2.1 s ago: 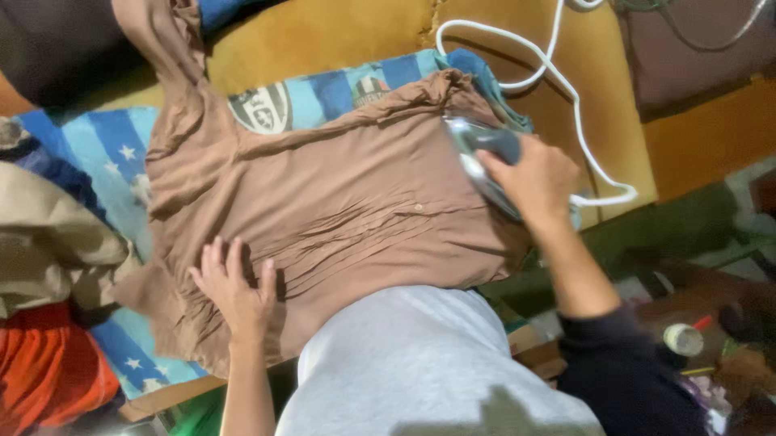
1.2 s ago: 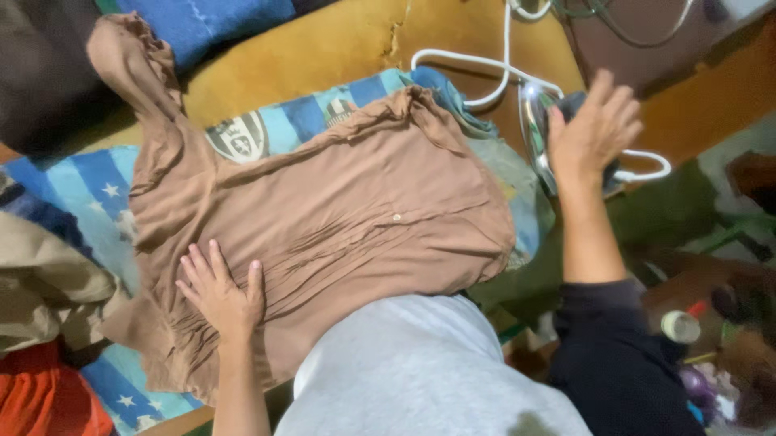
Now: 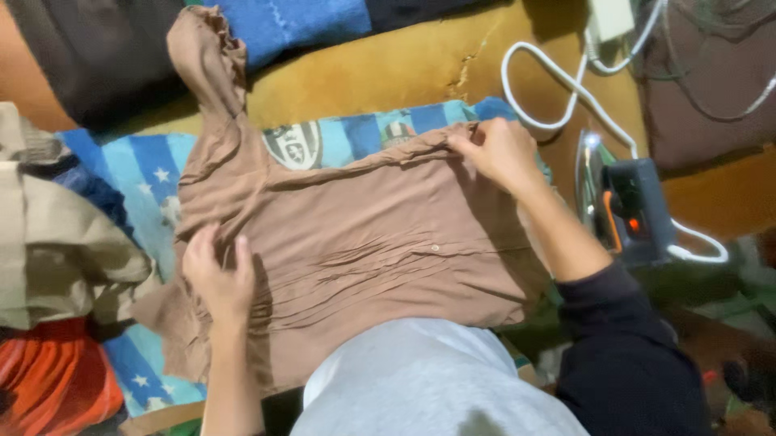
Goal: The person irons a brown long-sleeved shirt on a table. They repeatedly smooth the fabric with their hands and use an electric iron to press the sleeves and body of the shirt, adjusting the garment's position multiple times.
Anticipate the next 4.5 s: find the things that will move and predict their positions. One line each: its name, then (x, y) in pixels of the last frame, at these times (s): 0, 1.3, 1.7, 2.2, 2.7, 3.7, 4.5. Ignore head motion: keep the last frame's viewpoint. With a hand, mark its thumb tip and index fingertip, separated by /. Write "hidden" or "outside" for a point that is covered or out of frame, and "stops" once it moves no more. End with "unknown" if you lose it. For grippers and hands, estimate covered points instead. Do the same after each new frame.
brown long-sleeved shirt: (352, 242) (353, 256) (345, 258) (343, 257) (335, 261) stops
left hand: (244, 240)/(219, 224) (391, 184)/(388, 174) (408, 171)/(415, 177) (386, 180)/(398, 189) (376, 197)/(385, 206) (373, 199)/(386, 208) (411, 211)/(402, 205)
right hand: (457, 138)/(478, 140) (441, 146)/(444, 138) (444, 154)/(443, 150) (441, 185)/(438, 180) (430, 208)/(427, 202) (422, 211)/(418, 205) (422, 198)/(422, 196)

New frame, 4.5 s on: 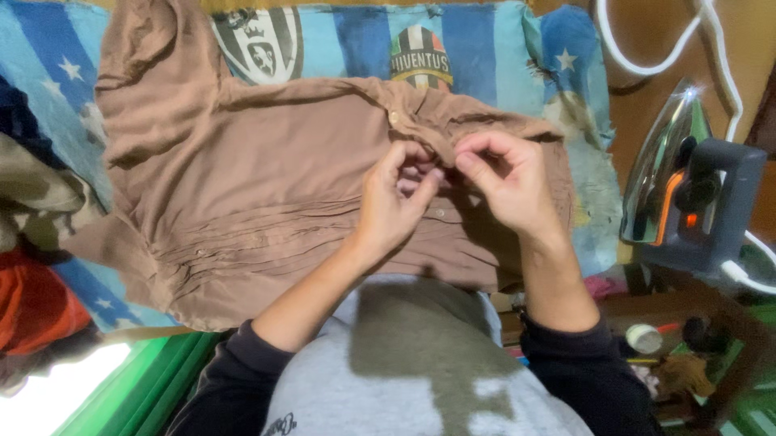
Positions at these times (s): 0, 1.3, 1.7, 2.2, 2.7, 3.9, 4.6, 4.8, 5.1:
gray electric iron with white cord: (687, 196) (687, 196) (687, 196) (687, 196) (687, 196) (505, 226) (504, 207) stops
brown long-sleeved shirt: (323, 194) (321, 196) (320, 195) (320, 192) (322, 190) (311, 198) (305, 199) stops
left hand: (439, 172)/(426, 161) (444, 175)/(430, 164) (443, 175)/(431, 161) (427, 157)/(427, 152) (401, 131)/(402, 129) (416, 133)/(425, 131) (413, 133)/(411, 124) (405, 140)/(400, 130) (424, 154)/(403, 118)
right hand: (460, 155)/(460, 152) (461, 148)/(460, 147) (452, 161)/(452, 157) (445, 166)/(453, 162) (448, 150)/(464, 146) (497, 228)/(539, 218) (491, 209)/(536, 209) stops

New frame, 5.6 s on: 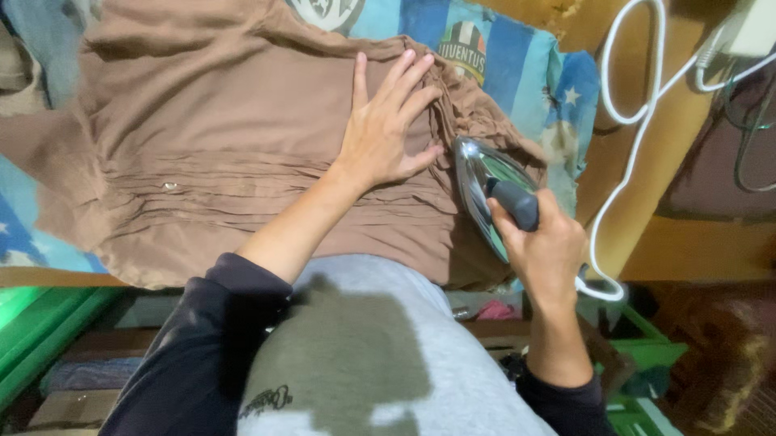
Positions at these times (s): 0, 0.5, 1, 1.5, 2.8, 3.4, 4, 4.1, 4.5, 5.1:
gray electric iron with white cord: (502, 199) (491, 177) (495, 183) (488, 177) (532, 206) (563, 194) (643, 256) stops
brown long-sleeved shirt: (297, 155) (297, 155) (297, 155) (297, 155) (297, 155) (304, 149) (331, 142) (332, 140) (325, 133) (325, 133)
left hand: (436, 150)/(435, 95) (432, 149)/(435, 93) (430, 148)/(433, 91) (429, 148)/(432, 89) (418, 133)/(420, 80) (438, 143)/(428, 81) (593, 96)/(588, 53) (604, 106)/(616, 36) outside outside
right hand: (490, 202)/(527, 209) (477, 184)/(514, 192) (479, 192)/(516, 198) (473, 184)/(510, 191) (521, 202)/(551, 201) (555, 182)/(590, 191) (617, 177)/(621, 175) (595, 159)/(589, 159) (577, 86)/(601, 76) (573, 78)/(600, 62)

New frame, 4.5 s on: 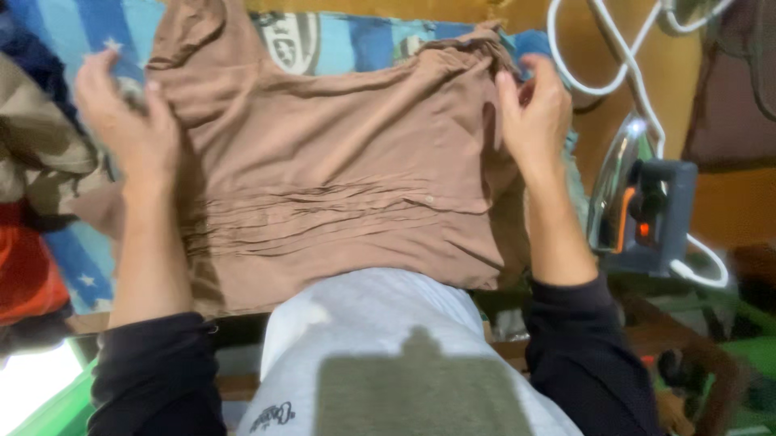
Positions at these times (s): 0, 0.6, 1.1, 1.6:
brown long-sleeved shirt: (333, 173) (333, 173) (326, 162) (327, 152)
left hand: (166, 91)/(127, 54) (59, 92)/(61, 91) (177, 245)/(137, 222) (156, 268)/(125, 257)
right hand: (503, 77)/(523, 63) (501, 72)/(518, 53) (489, 188)/(497, 180) (483, 202)/(493, 197)

